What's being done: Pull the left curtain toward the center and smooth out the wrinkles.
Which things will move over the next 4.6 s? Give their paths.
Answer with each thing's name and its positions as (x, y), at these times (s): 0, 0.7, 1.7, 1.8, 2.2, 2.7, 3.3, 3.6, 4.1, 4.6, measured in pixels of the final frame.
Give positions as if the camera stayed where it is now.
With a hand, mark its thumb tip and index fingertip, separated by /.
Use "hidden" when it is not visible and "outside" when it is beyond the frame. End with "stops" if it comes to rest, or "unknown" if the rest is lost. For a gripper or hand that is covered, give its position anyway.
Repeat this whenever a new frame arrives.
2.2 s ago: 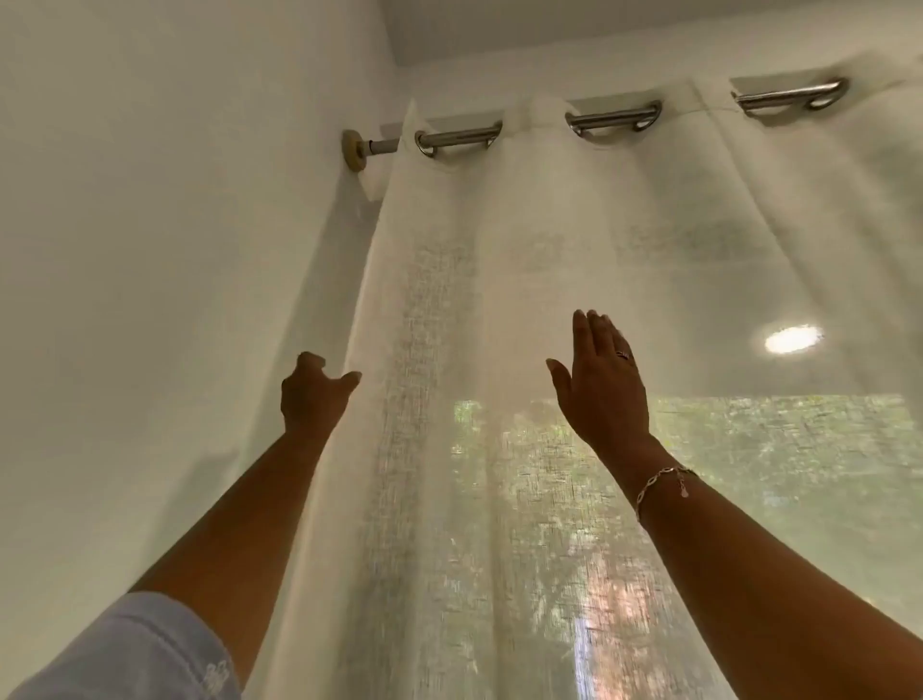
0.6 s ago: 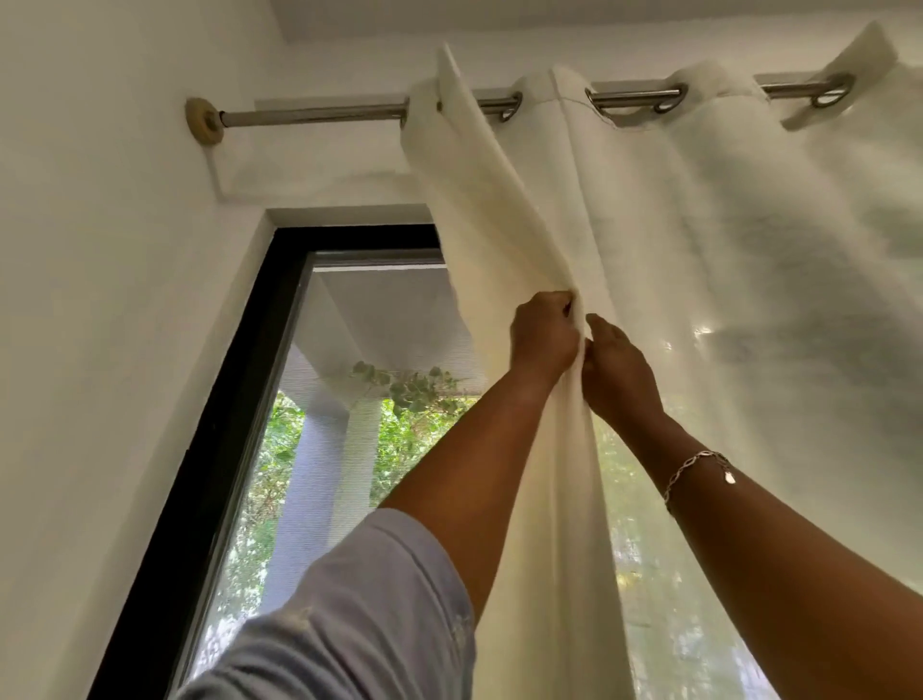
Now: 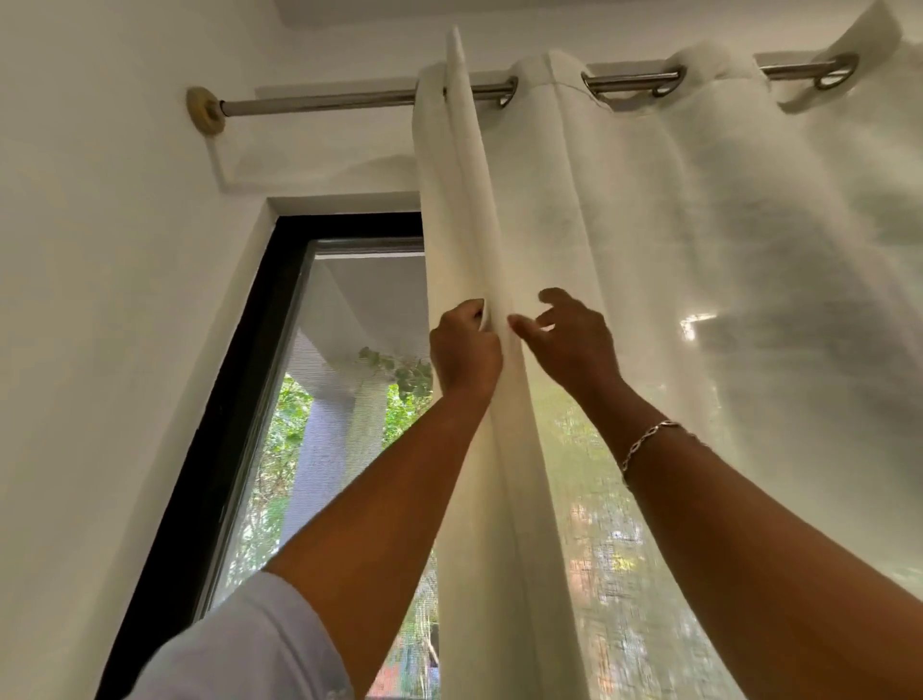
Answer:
cream sheer curtain: (663, 375) (607, 376) (695, 361) (716, 363) (805, 363) (817, 375) (821, 373) (818, 365) (734, 359) (654, 353)
left hand: (482, 323)/(489, 304) (452, 288)/(431, 313) (568, 282)/(562, 283) (599, 275)/(596, 272) (749, 273)/(757, 270) (710, 305)/(717, 320) (709, 280)/(663, 255) (746, 293)/(704, 251) (696, 266)/(661, 239) (616, 214)/(584, 209)
right hand: (508, 310)/(539, 290) (475, 338)/(450, 315) (661, 344)/(652, 346) (684, 338)/(671, 334) (785, 328)/(768, 331) (753, 318)/(751, 322) (825, 284)/(818, 273) (823, 312)/(884, 298) (730, 258)/(724, 265) (579, 221)/(574, 231)

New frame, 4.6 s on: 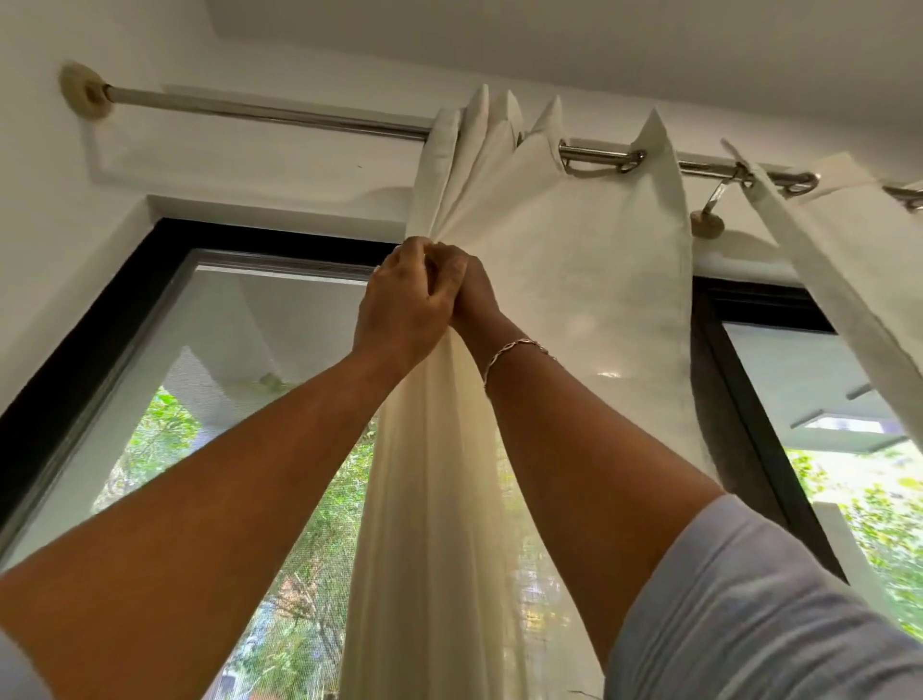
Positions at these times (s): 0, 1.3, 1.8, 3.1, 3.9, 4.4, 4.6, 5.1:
cream sheer curtain: (498, 404) (619, 442) (607, 421) (489, 423) (513, 393) (612, 404) (645, 408) (552, 420)
left hand: (457, 254)/(435, 246) (673, 343)/(611, 274) (638, 336)/(590, 261) (437, 320)/(399, 291) (486, 350)/(475, 312) (627, 319)/(623, 287) (647, 320)/(640, 291) (569, 334)/(556, 318)
right hand: (436, 259)/(423, 267) (750, 320)/(745, 325) (717, 297)/(706, 299) (541, 286)/(564, 283) (565, 317)/(568, 293) (615, 301)/(611, 291) (627, 294)/(620, 296) (571, 311)/(560, 314)

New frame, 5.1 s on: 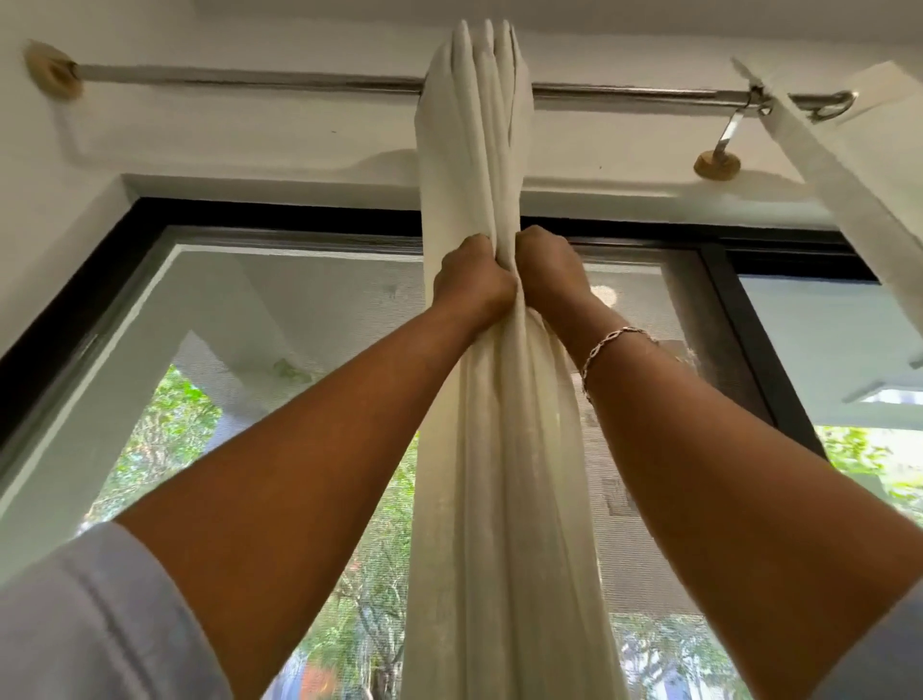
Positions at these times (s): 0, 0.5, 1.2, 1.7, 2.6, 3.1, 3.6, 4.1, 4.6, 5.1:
cream sheer curtain: (498, 375) (488, 466) outside outside outside outside outside outside outside outside
left hand: (503, 270)/(494, 257) (453, 367)/(440, 330) outside unknown
right hand: (517, 250)/(510, 257) (522, 295)/(540, 274) outside/(595, 623) unknown

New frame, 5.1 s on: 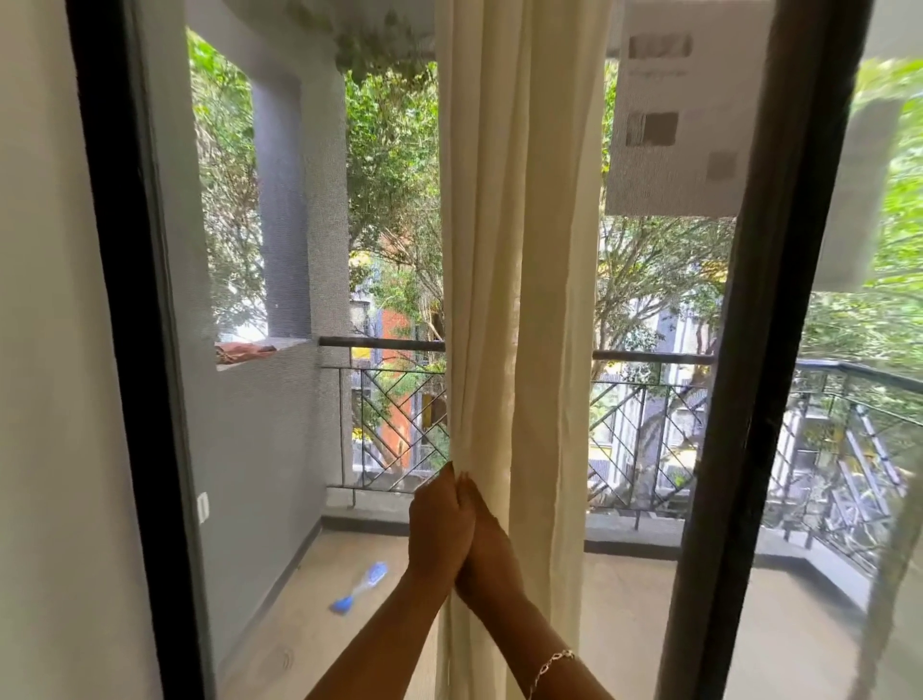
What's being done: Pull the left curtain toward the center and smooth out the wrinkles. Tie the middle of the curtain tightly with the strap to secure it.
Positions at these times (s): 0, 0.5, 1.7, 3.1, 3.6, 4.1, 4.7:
cream sheer curtain: (519, 354) (512, 294) (526, 378) (503, 414) (504, 444) (501, 456) (506, 463)
cream fabric tie strap: (391, 575) (391, 575) (391, 575) (391, 575) (391, 575) (485, 660) (488, 649)
left hand: (466, 466)/(466, 465) (440, 467)/(447, 463) (492, 476)/(493, 489) (501, 468)/(511, 516) (488, 447)/(519, 513) (506, 477)/(507, 494) (485, 525)/(482, 509)
right hand: (436, 513)/(431, 500) (527, 281)/(605, 236) (476, 505)/(475, 492) (485, 529)/(484, 488) (489, 512)/(504, 542) (525, 511)/(504, 520) (517, 531)/(517, 548)

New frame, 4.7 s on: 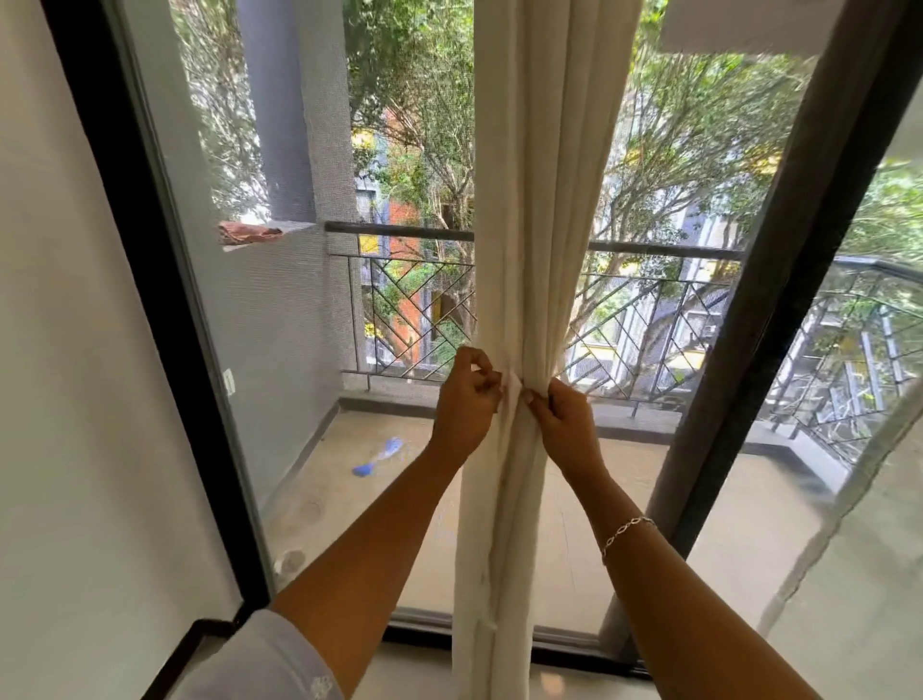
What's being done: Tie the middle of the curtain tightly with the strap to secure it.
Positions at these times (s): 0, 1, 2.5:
cream fabric tie strap: (503, 476) (519, 462) (591, 414)
left hand: (498, 388)/(497, 372) (496, 372)/(536, 406) (498, 410)/(500, 406)
right hand: (529, 396)/(528, 410) (543, 410)/(541, 399) (618, 405)/(620, 418)

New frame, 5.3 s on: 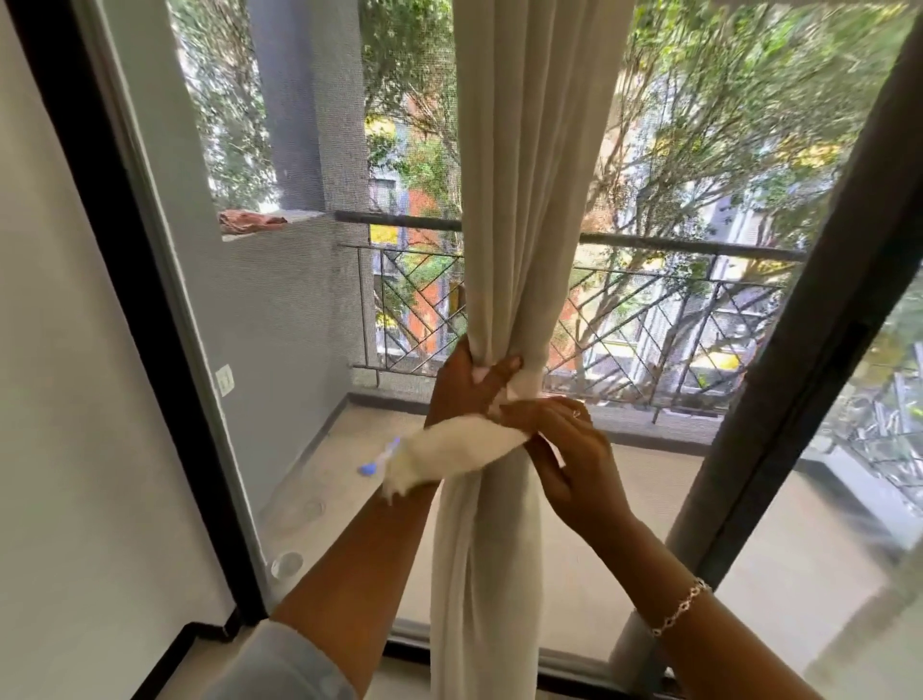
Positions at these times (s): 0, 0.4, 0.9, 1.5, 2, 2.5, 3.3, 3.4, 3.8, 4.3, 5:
cream sheer curtain: (509, 318) (509, 313) (494, 318) (486, 319) (473, 316) (482, 306) (485, 308) (485, 309) (494, 319) stops
cream fabric tie strap: (461, 443) (507, 454) (496, 475) (512, 434) (504, 456) (467, 408) (467, 405) (466, 402) (471, 408) (474, 409) (476, 414)
left hand: (515, 356)/(495, 340) (518, 352)/(490, 346) (501, 376)/(488, 353) (481, 365)/(460, 387) (466, 381)/(470, 388) (471, 387)/(478, 376) (482, 416)/(493, 392) (483, 410)/(494, 387) (481, 415)/(495, 391) (483, 424)/(494, 392) (509, 443)/(488, 382)
right hand: (523, 427)/(499, 417) (512, 533)/(501, 523) (490, 555)/(475, 558) (546, 375)/(512, 377) (540, 404)/(520, 403) (475, 373)/(464, 346) (482, 388)/(468, 397) (476, 398)/(468, 396) (461, 428)/(472, 403) (490, 421)/(493, 420) (504, 428)/(492, 422)

